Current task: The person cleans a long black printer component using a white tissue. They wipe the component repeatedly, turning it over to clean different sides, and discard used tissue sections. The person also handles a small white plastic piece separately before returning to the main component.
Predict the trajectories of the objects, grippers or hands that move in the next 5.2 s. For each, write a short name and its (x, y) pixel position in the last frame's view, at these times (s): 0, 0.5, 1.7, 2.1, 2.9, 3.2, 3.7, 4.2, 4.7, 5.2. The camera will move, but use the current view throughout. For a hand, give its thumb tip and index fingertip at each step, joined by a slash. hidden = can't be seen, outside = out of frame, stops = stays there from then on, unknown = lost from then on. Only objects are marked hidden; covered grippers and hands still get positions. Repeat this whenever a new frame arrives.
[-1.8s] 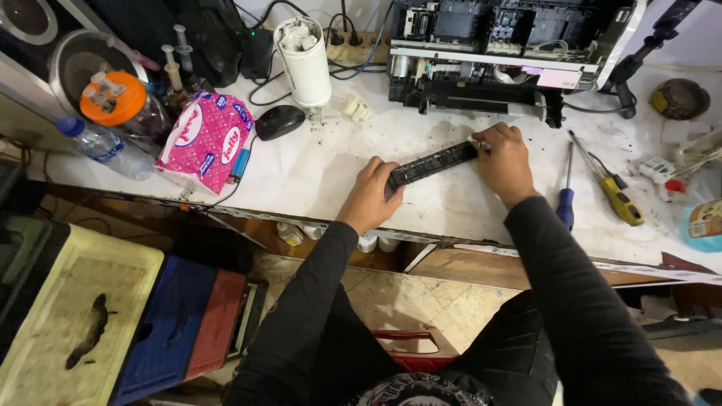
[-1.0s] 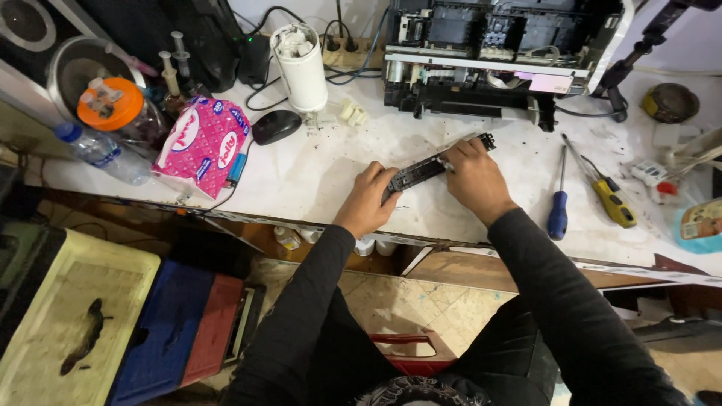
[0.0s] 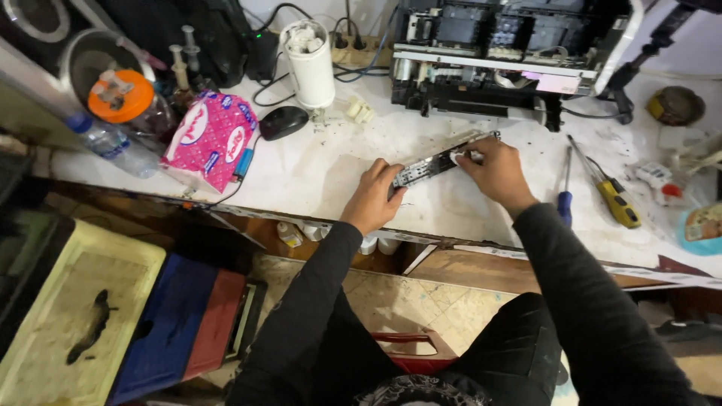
crumpled ink-stained white tissue: (465, 157) (451, 168) (482, 153) (480, 155) (508, 155) (494, 154) (532, 173) (513, 182) (467, 169) (479, 166)
right hand: (460, 162)/(463, 152) (450, 178)/(450, 161) (482, 163)/(480, 151) (485, 167)/(481, 151) (500, 156)/(503, 147) (499, 167)/(498, 152) (526, 166)/(533, 158) (515, 191)/(513, 179) (463, 175)/(465, 171) (474, 169)/(481, 163)

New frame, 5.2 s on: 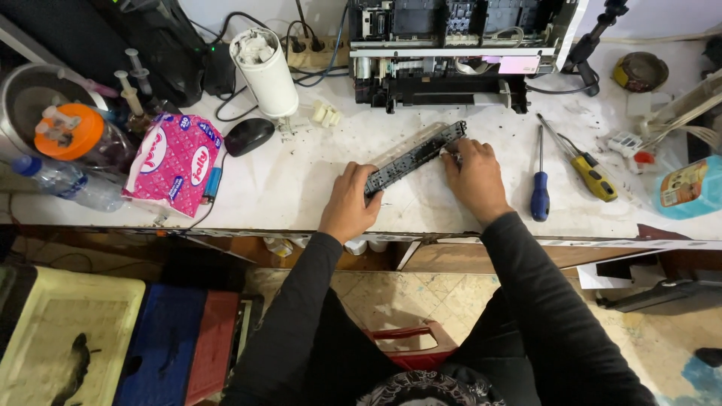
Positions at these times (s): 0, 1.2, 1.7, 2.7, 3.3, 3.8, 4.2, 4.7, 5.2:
long black printer component: (415, 157) (406, 151) (403, 148) (402, 149) (404, 149) (402, 148) (399, 147) (402, 150) (404, 152)
crumpled ink-stained white tissue: (450, 156) (406, 179) (389, 187) (397, 171) (390, 171) (391, 173) (391, 174) (415, 181) (411, 184)
right hand: (446, 159)/(452, 152) (399, 187)/(404, 172) (381, 188)/(380, 181) (392, 168)/(395, 161) (390, 176)/(388, 175) (388, 173)/(387, 167) (393, 170)/(392, 170) (401, 170)/(410, 152) (400, 164)/(404, 156)

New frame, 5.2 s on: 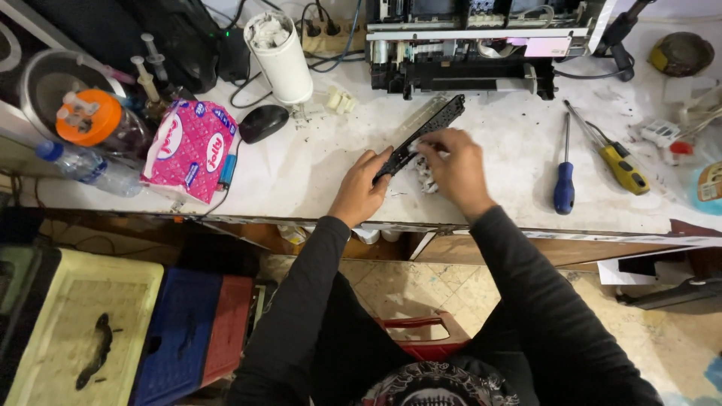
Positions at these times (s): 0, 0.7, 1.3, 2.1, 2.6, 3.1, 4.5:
long black printer component: (420, 138) (418, 133) (413, 133) (410, 133) (408, 133) (408, 141) (411, 154)
crumpled ink-stained white tissue: (426, 170) (444, 172) stops
small torn tissue scrap: hidden (460, 139) hidden hidden (458, 118) hidden (451, 135)
left hand: (386, 176)/(393, 149) (390, 170)/(389, 145) (384, 168)/(387, 152) (389, 174)/(385, 148) (387, 176)/(379, 132) (390, 179)/(386, 150) (380, 188)/(384, 157)
right hand: (415, 149)/(419, 142) (457, 140)/(462, 134) (397, 157)/(393, 157) (384, 164)/(380, 159) (458, 123)/(465, 110) (427, 126)/(422, 131) (449, 148)/(455, 124)

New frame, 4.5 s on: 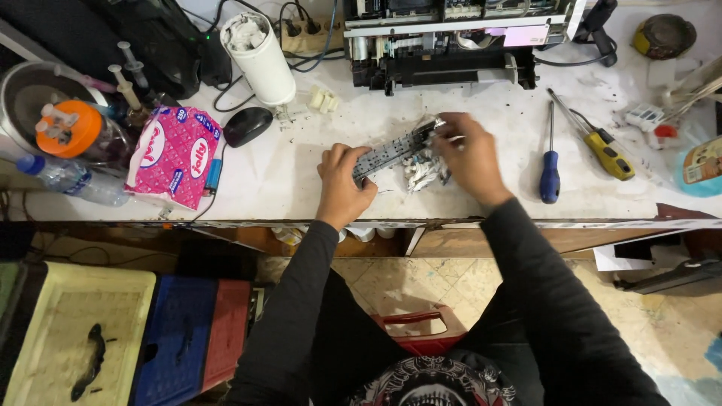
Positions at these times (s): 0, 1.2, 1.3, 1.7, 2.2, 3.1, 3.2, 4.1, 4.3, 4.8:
long black printer component: (397, 150) (408, 149) (408, 147) (410, 145) (403, 148) (403, 148) (403, 148) (408, 146) (401, 134) (360, 125)
crumpled ink-stained white tissue: (425, 171) (425, 171) (425, 171) (416, 176) (425, 182) (425, 181) (431, 173) (477, 141) (481, 133) (412, 121)
small torn tissue scrap: (435, 130) (464, 130) (457, 150) hidden hidden hidden hidden hidden hidden hidden
left hand: (367, 186)/(370, 155) (371, 186)/(367, 155) (375, 179)/(365, 152) (376, 164)/(371, 148) (416, 179)/(418, 173) (424, 177)/(420, 167) (426, 169)/(421, 161) (380, 171)/(376, 138) (378, 166)/(366, 135) (336, 172)/(317, 139)
right hand: (434, 143)/(439, 118) (468, 133)/(479, 120) (457, 154)/(462, 140) (416, 178)/(422, 157) (436, 191)/(431, 173) (452, 177)/(452, 159) (450, 177)/(448, 156) (476, 149)/(486, 135) (479, 144)/(492, 128) (408, 125)/(406, 124)

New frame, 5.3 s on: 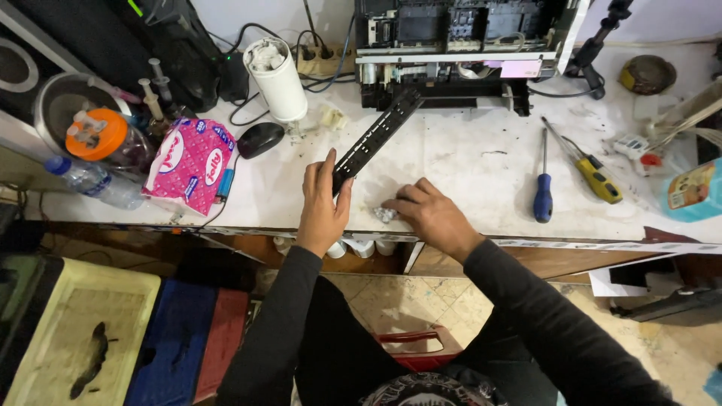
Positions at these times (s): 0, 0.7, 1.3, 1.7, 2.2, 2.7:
long black printer component: (375, 139) (361, 139) (349, 136) (347, 137) (362, 146) (368, 152)
crumpled ink-stained white tissue: (386, 212) (485, 123) (356, 166) (387, 220) (447, 155) (424, 167)
left hand: (351, 182)/(334, 151) (344, 184)/(326, 155) (334, 179)/(314, 153) (334, 180)/(312, 154) (342, 185)/(325, 157) (347, 188)/(331, 158)
right hand: (393, 217)/(388, 206) (451, 133)/(491, 127) (348, 185)/(356, 164) (390, 238)/(381, 216) (442, 155)/(450, 142) (421, 178)/(419, 167)

